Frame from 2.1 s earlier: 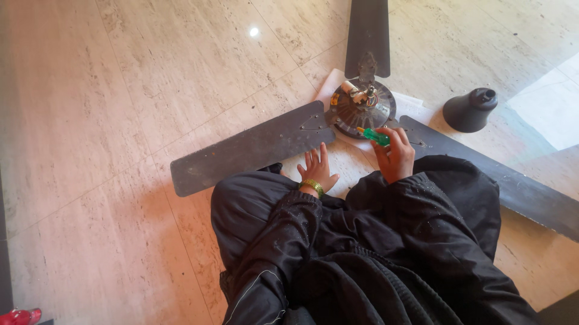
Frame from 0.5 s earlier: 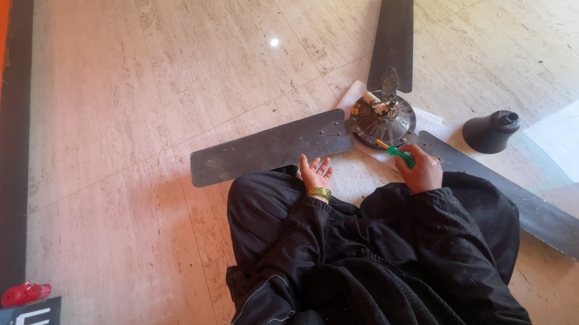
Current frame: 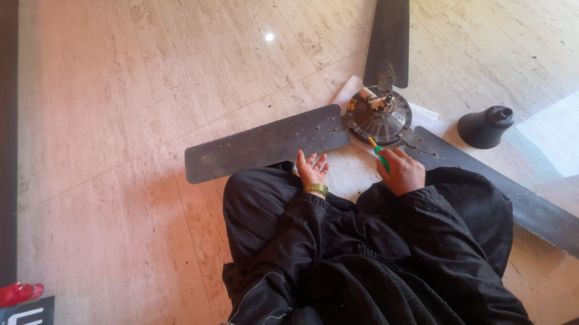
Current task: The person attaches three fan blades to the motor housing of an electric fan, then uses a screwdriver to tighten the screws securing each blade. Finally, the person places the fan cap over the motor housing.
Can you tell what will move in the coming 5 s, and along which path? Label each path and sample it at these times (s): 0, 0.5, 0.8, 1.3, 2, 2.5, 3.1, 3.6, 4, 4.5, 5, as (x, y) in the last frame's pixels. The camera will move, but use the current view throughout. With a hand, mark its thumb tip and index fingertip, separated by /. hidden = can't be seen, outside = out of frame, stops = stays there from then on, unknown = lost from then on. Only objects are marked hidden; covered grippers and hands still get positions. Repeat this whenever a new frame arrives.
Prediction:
green-handled screwdriver: (378, 151) (377, 139) (379, 142) (382, 146) (396, 137) (409, 132) (379, 140) stops
right hand: (377, 162)/(380, 154) (381, 158)/(386, 138) (385, 160)/(389, 141) (389, 164)/(392, 145) (402, 159)/(404, 141) (413, 153)/(416, 136) (388, 153)/(387, 141) (390, 151)/(391, 140) (389, 152)/(389, 141) (389, 152)/(396, 135) (389, 150)/(400, 134)

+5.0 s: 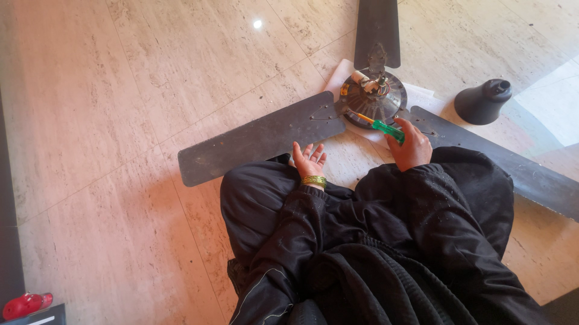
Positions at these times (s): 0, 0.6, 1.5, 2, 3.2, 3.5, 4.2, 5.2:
green-handled screwdriver: (375, 124) (378, 123) (424, 114) (423, 110) (478, 64) (404, 63) (392, 65) (372, 86)
black bell-shaped fan cap: (481, 102) (481, 102) (481, 102) (481, 102) (453, 55) (380, 75) (370, 77) (360, 87)
left hand: (294, 145)/(297, 144) (294, 145)/(298, 144) (291, 144)/(299, 142) (291, 143)/(303, 141) (301, 144)/(292, 154) (301, 145)/(293, 152) (305, 142)/(298, 151) (315, 144)/(305, 146)
right hand: (387, 136)/(397, 119) (387, 131)/(398, 117) (427, 114)/(440, 105) (430, 112)/(441, 104) (474, 55)/(480, 46) (399, 61)/(399, 52) (384, 69)/(389, 50) (369, 87)/(368, 68)

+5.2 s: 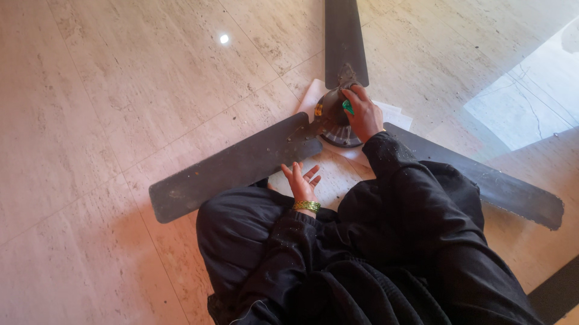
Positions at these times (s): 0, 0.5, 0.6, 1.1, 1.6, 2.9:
green-handled screwdriver: (348, 107) (392, 108) (410, 110) (417, 129) (411, 118) (409, 113)
black bell-shaped fan cap: (337, 107) (352, 98) stops
left hand: (294, 163)/(282, 164) (295, 163)/(285, 162) (296, 163)/(285, 162) (292, 160)/(279, 164) (301, 162)/(290, 158) (302, 160)/(305, 156)
right hand: (345, 109)/(345, 91) (379, 103)/(386, 92) (403, 96)/(409, 86) (426, 100)/(424, 103) (436, 117)/(436, 118) (432, 114)/(427, 114)

